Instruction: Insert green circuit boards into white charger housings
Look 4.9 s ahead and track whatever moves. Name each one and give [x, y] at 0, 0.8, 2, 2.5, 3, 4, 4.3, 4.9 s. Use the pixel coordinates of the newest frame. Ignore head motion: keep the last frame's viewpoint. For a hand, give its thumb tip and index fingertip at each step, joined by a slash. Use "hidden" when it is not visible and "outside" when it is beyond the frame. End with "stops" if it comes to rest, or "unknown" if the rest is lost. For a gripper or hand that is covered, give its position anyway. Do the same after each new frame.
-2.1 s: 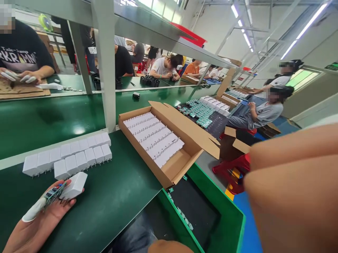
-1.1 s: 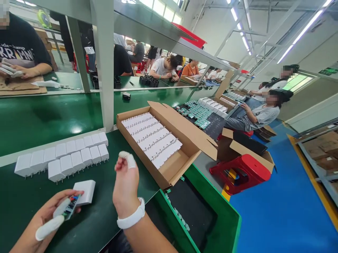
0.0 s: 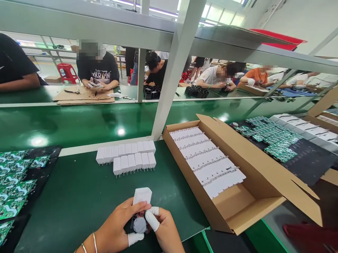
white charger housing: [142, 197] [134, 210] [136, 220] [135, 220] [136, 223] [140, 230] [138, 233] [142, 225]
green circuit board: [139, 221] [161, 208] [150, 210] [146, 213] [148, 219] [147, 228] [141, 233] [149, 226]
left hand: [145, 236]/[148, 203] [132, 217]/[129, 205] [133, 222]/[141, 213] [133, 224]/[140, 213] [133, 229]/[140, 216] [134, 242]/[141, 224] [130, 241]/[138, 222] [140, 234]/[145, 221]
right hand: [141, 215]/[138, 222] [169, 204]/[163, 199] [155, 206]/[158, 207] [150, 212]/[155, 210] [153, 220]/[157, 217] [148, 220]/[145, 216] [152, 213]/[145, 215] [155, 229]/[149, 231]

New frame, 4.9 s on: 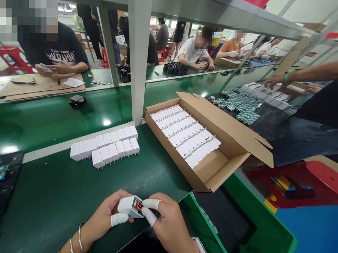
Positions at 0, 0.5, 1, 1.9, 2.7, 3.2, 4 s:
white charger housing: [130, 207] [130, 210] [129, 208] [130, 213] [129, 213] [129, 213] [130, 217]
green circuit board: [138, 205] [140, 208] [158, 197] [147, 206] [142, 206] [142, 205] [138, 213]
left hand: [128, 216]/[134, 202] [131, 221]/[135, 207] [128, 216]/[132, 203] [129, 221]/[134, 208] [127, 218]/[135, 207] [127, 218]/[134, 208] [127, 221]/[134, 211]
right hand: [144, 206]/[139, 209] [143, 214]/[141, 214] [164, 203]/[164, 202] [156, 207]/[155, 207] [149, 208]/[151, 209] [149, 206]/[150, 206] [135, 216]/[131, 210]

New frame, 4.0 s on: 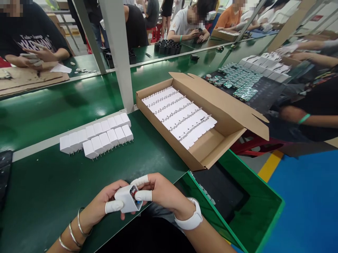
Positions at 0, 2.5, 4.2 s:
left hand: [124, 203]/[132, 193] [100, 185]/[107, 181] outside
right hand: [131, 198]/[128, 193] [98, 152]/[92, 151] outside

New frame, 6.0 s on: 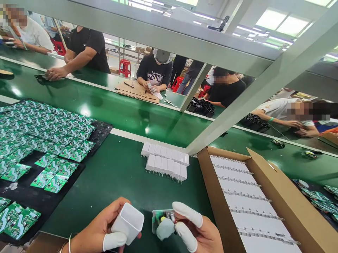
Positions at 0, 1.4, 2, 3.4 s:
white charger housing: [128, 223] [132, 240] [133, 239] hidden
green circuit board: [164, 223] [146, 229] [143, 231] hidden
left hand: [126, 237]/[132, 216] outside/[141, 232] [130, 249]/[142, 229] unknown
right hand: [177, 223]/[172, 208] [155, 224]/[148, 228] [150, 223]/[145, 228] unknown

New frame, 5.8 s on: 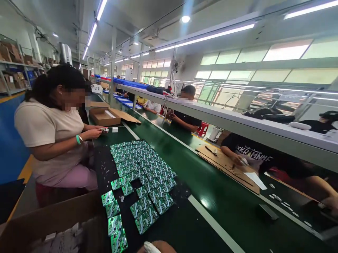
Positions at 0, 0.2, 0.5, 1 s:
green circuit board: [119, 242] [119, 242] [118, 237] [145, 243]

